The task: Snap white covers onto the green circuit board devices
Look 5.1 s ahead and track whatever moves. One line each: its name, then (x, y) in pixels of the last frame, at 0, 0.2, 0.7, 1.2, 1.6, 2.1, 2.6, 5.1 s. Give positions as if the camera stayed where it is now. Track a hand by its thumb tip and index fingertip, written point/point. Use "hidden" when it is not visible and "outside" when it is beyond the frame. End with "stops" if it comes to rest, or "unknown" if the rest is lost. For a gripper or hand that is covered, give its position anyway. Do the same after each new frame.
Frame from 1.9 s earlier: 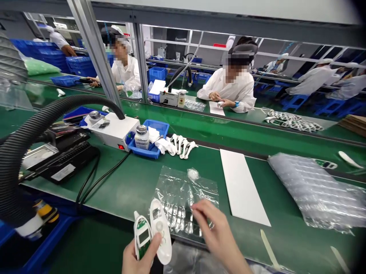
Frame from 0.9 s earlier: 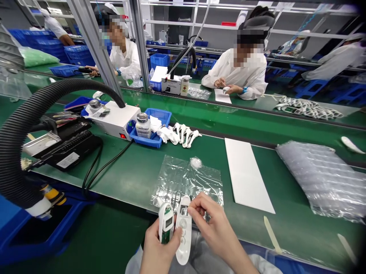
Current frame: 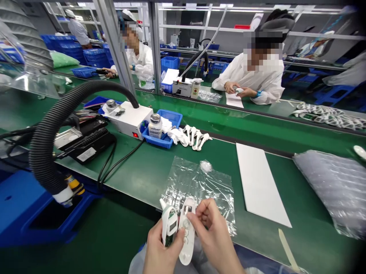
white thermometer body with green circuit board: (170, 225) (155, 228) (70, 229) (73, 229) (53, 245) (55, 246) (84, 238) hidden
white cover with buttons: (187, 231) (173, 231) (106, 221) (92, 217) (72, 229) (71, 231) (109, 243) hidden
left hand: (186, 226)/(184, 226) (172, 229)/(171, 226) (53, 217)/(79, 213) (61, 217)/(86, 217) (36, 235)/(67, 226) (39, 237)/(71, 226) (76, 223)/(95, 221) unknown
right hand: (189, 213)/(198, 219) (167, 224)/(168, 220) (101, 205)/(101, 216) (89, 204)/(89, 217) (71, 213)/(70, 228) (69, 215)/(70, 227) (113, 227)/(106, 244) (264, 219)/(249, 210)

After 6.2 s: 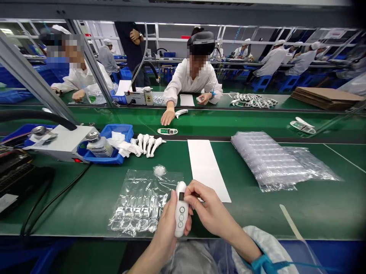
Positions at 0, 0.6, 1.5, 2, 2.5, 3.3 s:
white thermometer body with green circuit board: (178, 209) (159, 218) (151, 229) (144, 228) (149, 198) (180, 110)
white cover with buttons: (182, 210) (162, 219) (153, 229) (145, 228) (152, 199) (181, 110)
left hand: (174, 189)/(190, 211) (162, 195)/(180, 217) (164, 207)/(174, 209) (158, 209)/(169, 203) (141, 189)/(145, 179) (130, 189)/(137, 186)
right hand: (187, 196)/(189, 205) (175, 196)/(176, 205) (166, 207)/(163, 197) (156, 223)/(156, 204) (166, 182)/(167, 181) (155, 144)/(157, 143)

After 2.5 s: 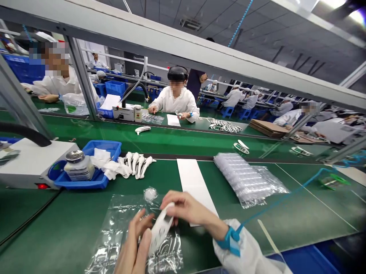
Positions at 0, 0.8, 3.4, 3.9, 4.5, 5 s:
white thermometer body with green circuit board: (158, 229) (143, 135) stops
white cover with buttons: (162, 230) (144, 134) stops
white thermometer body with green circuit board: (243, 145) (243, 145) hidden hidden outside outside
white cover with buttons: (240, 148) (240, 148) (211, 131) (192, 163) hidden hidden
left hand: (140, 219)/(138, 206) (124, 220)/(127, 216) unknown
right hand: (166, 208)/(164, 206) (145, 163)/(147, 163) (202, 144)/(203, 143) unknown

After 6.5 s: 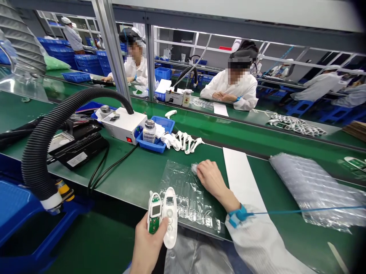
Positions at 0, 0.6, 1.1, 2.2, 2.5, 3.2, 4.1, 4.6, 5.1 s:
white thermometer body with green circuit board: (154, 214) (157, 217) (159, 221) (159, 223) (158, 226) (65, 232) (34, 254) (57, 237) (78, 256)
white cover with buttons: (170, 218) (170, 219) (173, 225) (174, 228) (173, 231) (116, 226) (57, 235) (94, 229) (113, 248)
small clear display lens: hidden (187, 201) (181, 209) (175, 208) (174, 211) hidden hidden hidden hidden
left hand: (169, 215)/(166, 217) (169, 217)/(165, 212) (172, 221)/(169, 217) (173, 224)/(170, 218) (170, 226)/(168, 221) (52, 222)/(79, 218) (16, 246)/(53, 235) (49, 225)/(71, 222) (73, 239)/(94, 228)
right hand: (200, 168)/(199, 173) (189, 198)/(189, 205) (187, 203)/(187, 212) (181, 207)/(182, 213) (176, 212)/(182, 219) (114, 207)/(110, 218) (55, 218)/(53, 235) (99, 214)/(91, 232) (121, 236)/(108, 245)

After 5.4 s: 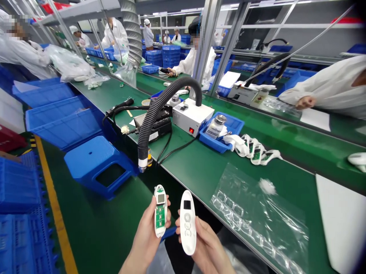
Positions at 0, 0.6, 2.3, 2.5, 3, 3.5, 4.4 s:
white thermometer body with green circuit board: (160, 212) (176, 212) outside outside outside outside outside
white cover with buttons: (188, 222) (193, 219) hidden outside outside hidden outside
left hand: (157, 196)/(168, 198) (178, 205)/(176, 198) outside outside outside (340, 255)/outside (335, 259)/outside
right hand: (196, 215)/(181, 214) (192, 223)/(183, 208) outside outside outside outside (365, 272)/outside

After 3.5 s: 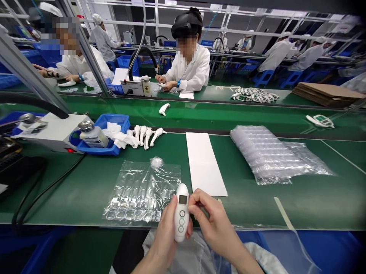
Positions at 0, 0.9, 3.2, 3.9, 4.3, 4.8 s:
white thermometer body with green circuit board: (178, 212) (165, 220) (135, 101) stops
white cover with buttons: (182, 213) (167, 221) (130, 99) stops
white thermometer body with green circuit board: (157, 135) (157, 135) (156, 135) (136, 197) (135, 206) (141, 208)
left hand: (176, 194)/(190, 217) (173, 199)/(183, 221) (103, 185)/(107, 180) (124, 191)/(136, 181) (136, 199)/(139, 188) (143, 212)/(145, 198)
right hand: (190, 202)/(192, 216) (181, 197)/(181, 208) (152, 136)/(157, 133) (132, 200)/(141, 185) (138, 207)/(142, 203) (147, 203)/(151, 214)

